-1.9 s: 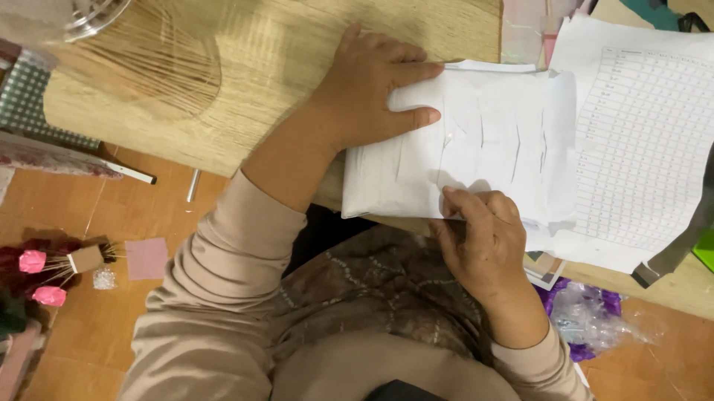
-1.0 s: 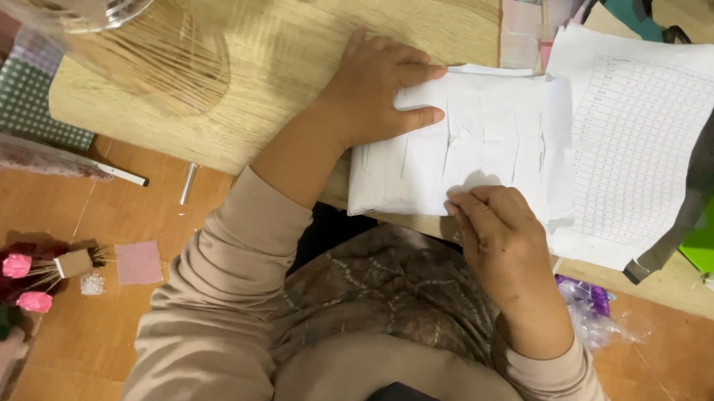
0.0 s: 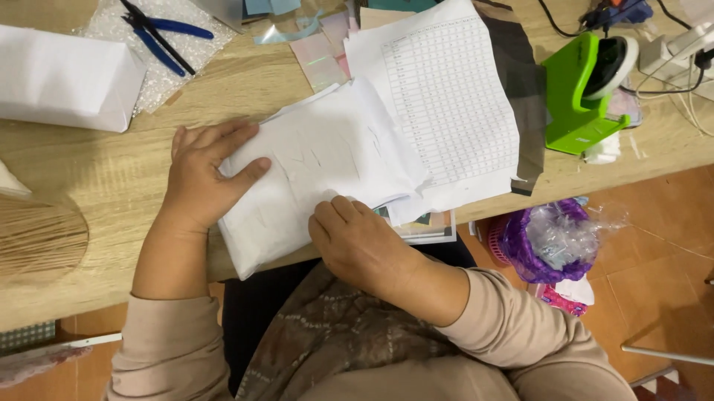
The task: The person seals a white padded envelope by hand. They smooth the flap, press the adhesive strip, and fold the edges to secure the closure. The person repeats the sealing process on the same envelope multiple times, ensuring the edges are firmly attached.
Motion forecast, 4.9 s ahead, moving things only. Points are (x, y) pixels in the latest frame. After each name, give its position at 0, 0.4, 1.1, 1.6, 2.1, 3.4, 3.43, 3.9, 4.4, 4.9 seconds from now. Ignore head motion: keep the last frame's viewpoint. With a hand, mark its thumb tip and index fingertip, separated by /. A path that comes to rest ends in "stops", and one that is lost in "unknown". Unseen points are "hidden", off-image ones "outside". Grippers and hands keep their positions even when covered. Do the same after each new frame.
right hand: (323, 225)/(326, 228) (323, 228)/(331, 236) (321, 219)/(326, 221) (318, 229)/(317, 216) (317, 225)/(316, 218) (338, 240)/(343, 240) (339, 241)/(344, 240) (353, 241)/(353, 244) (315, 257)/(318, 258) (514, 191)/(510, 182)

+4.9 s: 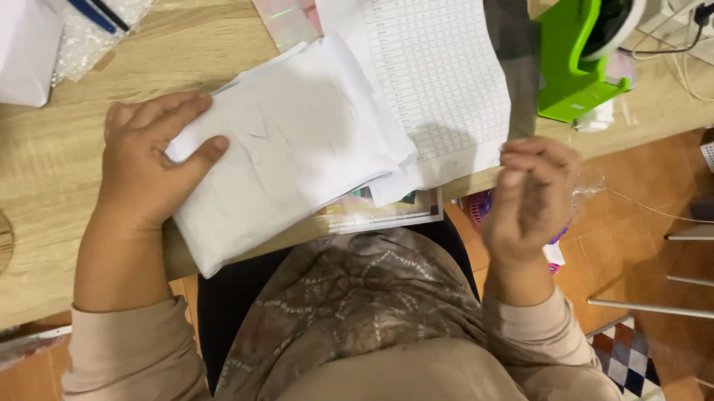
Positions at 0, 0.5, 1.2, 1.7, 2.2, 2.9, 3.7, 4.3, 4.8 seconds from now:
white padded envelope: (288, 150) (281, 147) (281, 150) (281, 144) (277, 146) (266, 151) (265, 151) (268, 150) (271, 151)
right hand: (510, 172)/(505, 161) (628, 115)/(632, 115) (604, 104)/(648, 98) (600, 125)/(621, 115) (323, 236)/(326, 210) (292, 209)/(278, 199) (284, 212)/(276, 211) (288, 211)/(274, 213) (287, 217)/(285, 201)

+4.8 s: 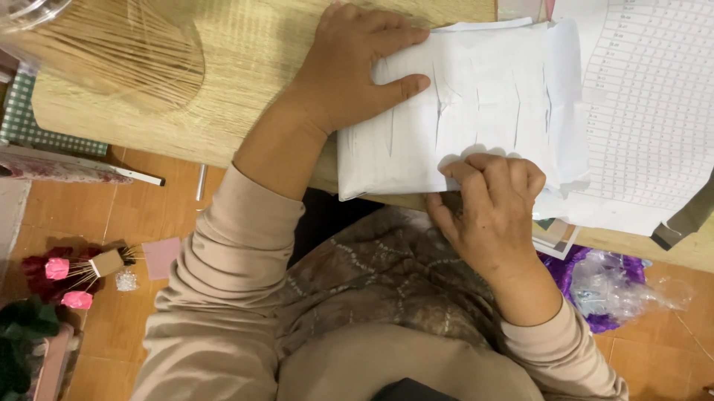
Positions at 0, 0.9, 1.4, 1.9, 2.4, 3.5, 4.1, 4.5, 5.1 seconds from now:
right hand: (433, 181)/(448, 165) (434, 182)/(442, 165) (435, 186)/(440, 160) (435, 181)/(438, 166) (427, 183)/(438, 167) (453, 174)/(448, 161) (466, 166)/(451, 175) (472, 182)/(457, 193) (561, 237)/(556, 239)

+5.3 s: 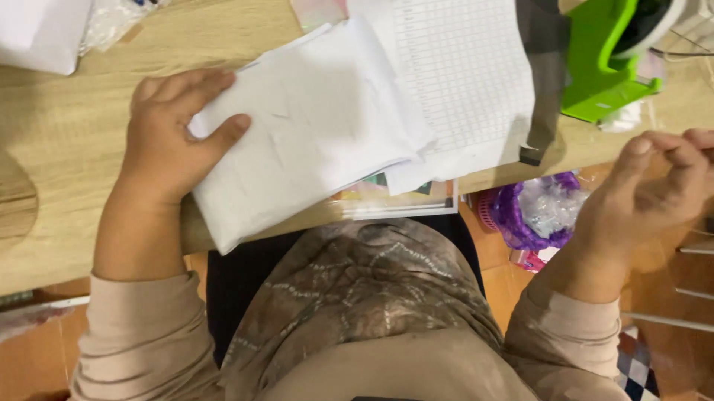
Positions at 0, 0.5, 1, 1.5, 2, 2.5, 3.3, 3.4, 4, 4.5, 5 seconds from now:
white padded envelope: (310, 131) (307, 127) (309, 128) (310, 126) (294, 137) (293, 134) stops
left hand: (245, 120)/(232, 80) (244, 115)/(230, 73) (245, 114)/(232, 74) (246, 115)/(229, 78) (280, 239)/(268, 222) (301, 232)/(285, 213) (306, 210)/(298, 219) (306, 210)/(299, 220) (307, 216)/(298, 206) (304, 222)/(296, 204) (301, 221)/(295, 203)
right hand: (646, 140)/(647, 139) (651, 101)/(653, 104) (635, 107)/(668, 104) unknown

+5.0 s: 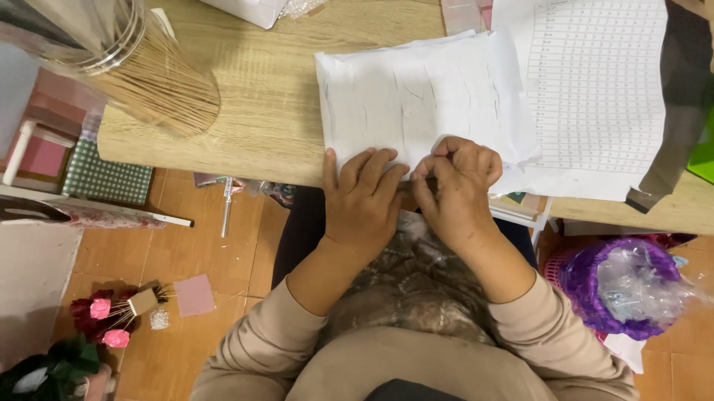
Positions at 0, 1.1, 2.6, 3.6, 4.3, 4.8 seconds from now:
left hand: (399, 189)/(402, 169) (401, 191)/(401, 166) (407, 190)/(407, 168) (407, 188)/(407, 173) (406, 201)/(406, 185) (409, 198)/(408, 183)
right hand: (417, 173)/(426, 177) (410, 178)/(425, 168) (410, 194)/(423, 192) outside outside outside

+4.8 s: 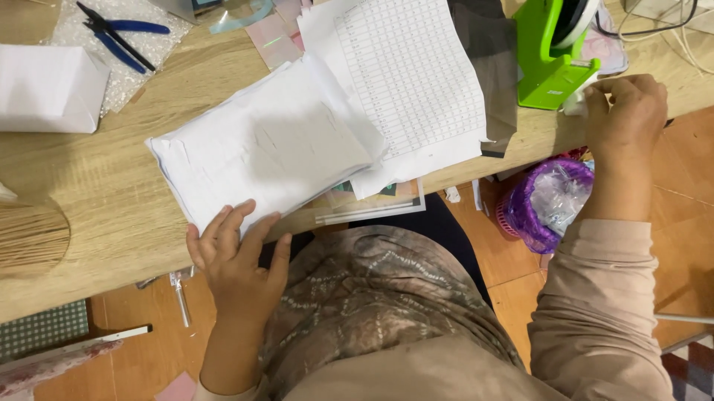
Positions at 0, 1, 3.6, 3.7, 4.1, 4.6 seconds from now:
white padded envelope: (266, 150) (265, 154) (245, 160) (244, 161) (232, 155) (190, 168)
right hand: (594, 89)/(596, 84) (610, 78)/(614, 89) (307, 252)/(293, 216) (306, 249)/(292, 217) (308, 248)/(286, 217) (277, 238)/(262, 186)

